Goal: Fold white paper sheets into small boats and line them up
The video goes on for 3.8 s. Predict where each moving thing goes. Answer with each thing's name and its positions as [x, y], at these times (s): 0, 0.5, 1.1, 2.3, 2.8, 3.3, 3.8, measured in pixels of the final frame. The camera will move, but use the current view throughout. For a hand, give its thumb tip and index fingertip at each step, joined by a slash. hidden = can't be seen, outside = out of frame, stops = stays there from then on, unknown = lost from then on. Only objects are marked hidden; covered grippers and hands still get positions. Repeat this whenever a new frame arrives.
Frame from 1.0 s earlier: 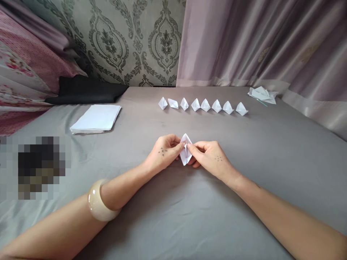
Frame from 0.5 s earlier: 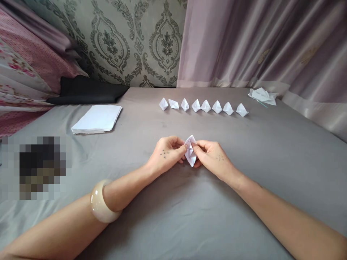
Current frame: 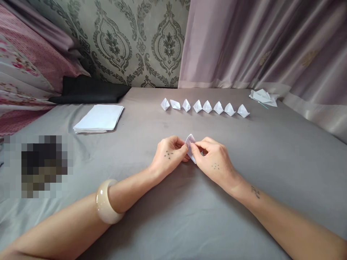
white paper boat: [191, 147] [192, 147] [189, 145] [179, 138] [180, 144] [185, 149] [189, 143]
left hand: [188, 146]/[187, 149] [190, 145]/[189, 148] [191, 145]/[193, 147] [181, 140]/[181, 139] [180, 145]/[182, 142] [184, 145]/[181, 152] [181, 149]/[180, 153]
right hand: [192, 146]/[191, 152] [191, 143]/[191, 153] [191, 146]/[192, 154] [187, 151]/[179, 151] [188, 143]/[188, 141] [187, 145]/[187, 149] [186, 147]/[189, 153]

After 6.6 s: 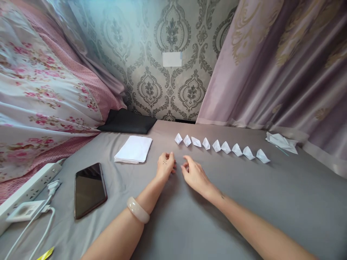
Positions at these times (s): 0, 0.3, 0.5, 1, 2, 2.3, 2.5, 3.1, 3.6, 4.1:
white paper sheet: [134, 148] [134, 148] [134, 148] [134, 148] [140, 146] [140, 146] [140, 145] [139, 145] [136, 142] [126, 136]
left hand: [175, 152]/[174, 157] [174, 157]/[174, 158] [173, 160]/[174, 161] [133, 149]/[130, 146] [149, 147]/[138, 145] [149, 149]/[137, 146] [149, 150]/[138, 146] [148, 149]/[137, 145] [142, 143]/[136, 145] [130, 145]/[128, 142]
right hand: [184, 167]/[182, 159] [193, 203]/[185, 198] [192, 203]/[185, 199] [194, 204]/[186, 202] stops

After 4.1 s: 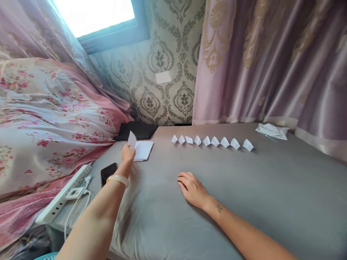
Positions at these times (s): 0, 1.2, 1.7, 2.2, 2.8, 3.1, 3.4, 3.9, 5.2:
white paper sheet: [132, 141] [199, 172] [200, 172] [198, 177] [198, 183] [195, 175] [197, 174] stops
left hand: [136, 147]/[134, 145] [191, 184]/[197, 181] [185, 179]/[199, 175] [182, 184]/[196, 179] [182, 191]/[195, 187] [188, 180]/[190, 183] [188, 176]/[186, 183] [188, 177]/[185, 178] [183, 179]/[193, 178]
right hand: [181, 182]/[177, 183] [211, 180]/[200, 178] [214, 181]/[201, 173] [215, 189]/[200, 178] [214, 193]/[202, 189] [206, 183]/[202, 185] [206, 177]/[207, 183] [207, 178]/[211, 182] [217, 180]/[205, 178]

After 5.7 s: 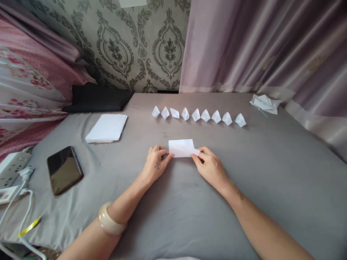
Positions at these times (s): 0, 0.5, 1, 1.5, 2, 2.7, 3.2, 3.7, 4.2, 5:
left hand: [172, 155]/[172, 157] [172, 151]/[170, 158] [172, 151]/[169, 158] [172, 151]/[169, 158] [170, 151]/[169, 151] [179, 155]/[174, 151] [164, 157]/[173, 150] [178, 158]/[186, 152] [183, 156]/[182, 156] [176, 155]/[186, 152]
right hand: [194, 155]/[193, 160] [192, 149]/[195, 156] [192, 148]/[195, 156] [192, 149]/[196, 157] [193, 154]/[186, 156] [191, 160]/[186, 154] [191, 159]/[185, 154] [192, 159]/[187, 152] [193, 155]/[190, 153] [199, 155]/[187, 153]

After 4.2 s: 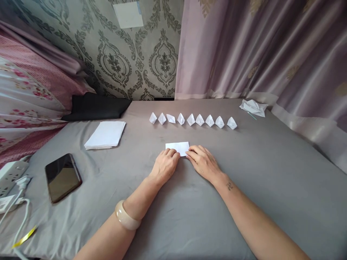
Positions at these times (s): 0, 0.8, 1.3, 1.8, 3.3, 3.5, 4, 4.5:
white paper sheet: [177, 149] [183, 154] [181, 156] [181, 158] [181, 155] stops
left hand: [180, 158]/[179, 158] [172, 157]/[182, 154] [174, 161]/[181, 157] [174, 164]/[179, 163] [173, 156]/[172, 163] [173, 156]/[172, 163] [173, 156]/[172, 163] [173, 156]/[171, 157]
right hand: [189, 156]/[186, 156] [194, 156]/[183, 155] [194, 162]/[181, 155] [192, 165]/[184, 165] [186, 153]/[191, 160] stops

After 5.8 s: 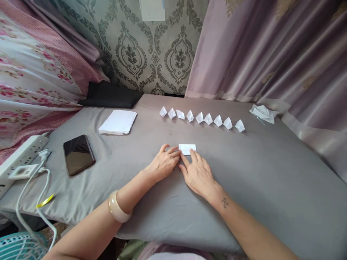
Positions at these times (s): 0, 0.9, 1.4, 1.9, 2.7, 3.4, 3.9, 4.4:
white paper sheet: [188, 149] [188, 149] [190, 147] [187, 142] [182, 143] stops
left hand: [175, 161]/[182, 160] [180, 151]/[179, 150] [182, 153]/[184, 153] [177, 155]/[184, 144] [179, 152]/[183, 151] [179, 150]/[182, 150] [179, 147]/[180, 149] [179, 147]/[179, 149]
right hand: [181, 165]/[182, 153] [196, 155]/[199, 151] [194, 152]/[199, 138] [195, 150]/[190, 149] [193, 154]/[185, 146] [190, 149]/[186, 147] [190, 145]/[188, 148] [190, 144]/[191, 149]

